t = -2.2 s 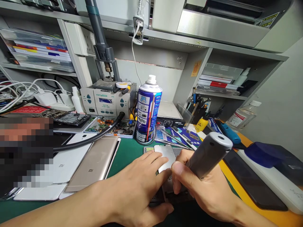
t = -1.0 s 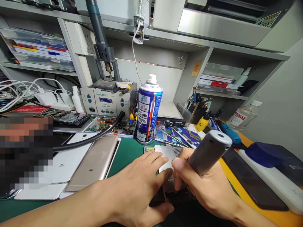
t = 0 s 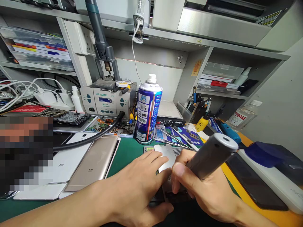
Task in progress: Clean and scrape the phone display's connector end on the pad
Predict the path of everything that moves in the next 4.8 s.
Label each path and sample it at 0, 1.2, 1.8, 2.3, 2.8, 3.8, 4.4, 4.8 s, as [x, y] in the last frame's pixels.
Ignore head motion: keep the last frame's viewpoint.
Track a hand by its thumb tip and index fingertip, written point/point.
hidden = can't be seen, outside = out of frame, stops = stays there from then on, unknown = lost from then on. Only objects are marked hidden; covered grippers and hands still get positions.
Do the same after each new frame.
grey handheld electric rotary tool: [207, 159] [203, 156] [205, 159] [205, 160] [202, 159] [197, 156] [197, 160] [200, 160]
left hand: [170, 210]/[172, 187] [170, 210]/[172, 186] [169, 209]/[171, 189] [168, 208]/[172, 188] [168, 211]/[174, 186] [164, 212]/[177, 175] [161, 193]/[172, 176] [164, 204]/[172, 175]
right hand: [172, 162]/[180, 186] [171, 158]/[181, 184] [172, 162]/[182, 187] [172, 162]/[186, 189] [170, 157]/[186, 182] [166, 158]/[183, 181] [164, 166]/[191, 181] [168, 164]/[182, 178]

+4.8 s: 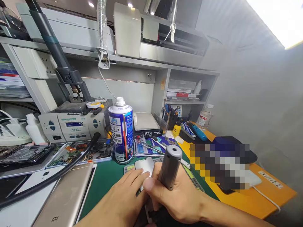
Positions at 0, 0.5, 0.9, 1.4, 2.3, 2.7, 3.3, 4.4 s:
left hand: [151, 224]/[156, 188] outside/[156, 197] outside/[153, 204] outside/[153, 206] outside/[152, 204] outside/[151, 205] outside/[153, 204] outside/[153, 203]
right hand: [140, 183]/[157, 192] [140, 179]/[155, 199] [141, 180]/[156, 201] [141, 176]/[154, 197] [142, 176]/[154, 195] [142, 177]/[154, 196] [141, 182]/[155, 203] [141, 180]/[152, 201]

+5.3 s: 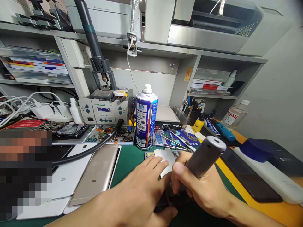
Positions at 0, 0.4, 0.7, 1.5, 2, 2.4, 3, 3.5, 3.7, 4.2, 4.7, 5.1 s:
grey handheld electric rotary tool: [202, 160] [203, 164] [204, 165] [203, 163] [202, 160] [202, 160] [204, 164] [205, 166] [205, 166] [207, 165] [205, 162] [205, 161]
right hand: [172, 162]/[179, 184] [172, 165]/[178, 188] [173, 167]/[177, 188] [172, 167]/[178, 190] [173, 163]/[179, 185] [172, 162]/[179, 183] [173, 166]/[179, 188] [174, 170]/[177, 189] [174, 170]/[176, 189] [174, 172]/[178, 191] [173, 166]/[179, 187] [173, 164]/[180, 186]

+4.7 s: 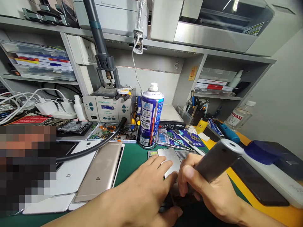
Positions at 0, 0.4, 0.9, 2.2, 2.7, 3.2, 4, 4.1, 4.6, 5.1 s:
right hand: [181, 165]/[186, 188] [181, 164]/[187, 187] [180, 163]/[185, 186] [180, 170]/[182, 189] [181, 169]/[183, 189] [180, 164]/[186, 187] [181, 165]/[185, 187] [182, 167]/[186, 189] [181, 173]/[183, 192] [181, 168]/[182, 188]

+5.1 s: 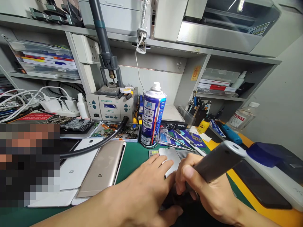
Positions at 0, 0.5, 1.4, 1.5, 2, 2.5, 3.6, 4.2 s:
grey handheld electric rotary tool: [215, 165] [211, 158] [214, 161] [214, 163] [216, 167] [216, 166] [214, 161] [214, 160]
right hand: [182, 167]/[183, 187] [181, 160]/[186, 186] [181, 163]/[186, 187] [182, 166]/[185, 187] [183, 171]/[184, 190] [182, 169]/[183, 188] [180, 162]/[184, 185] [181, 162]/[186, 187]

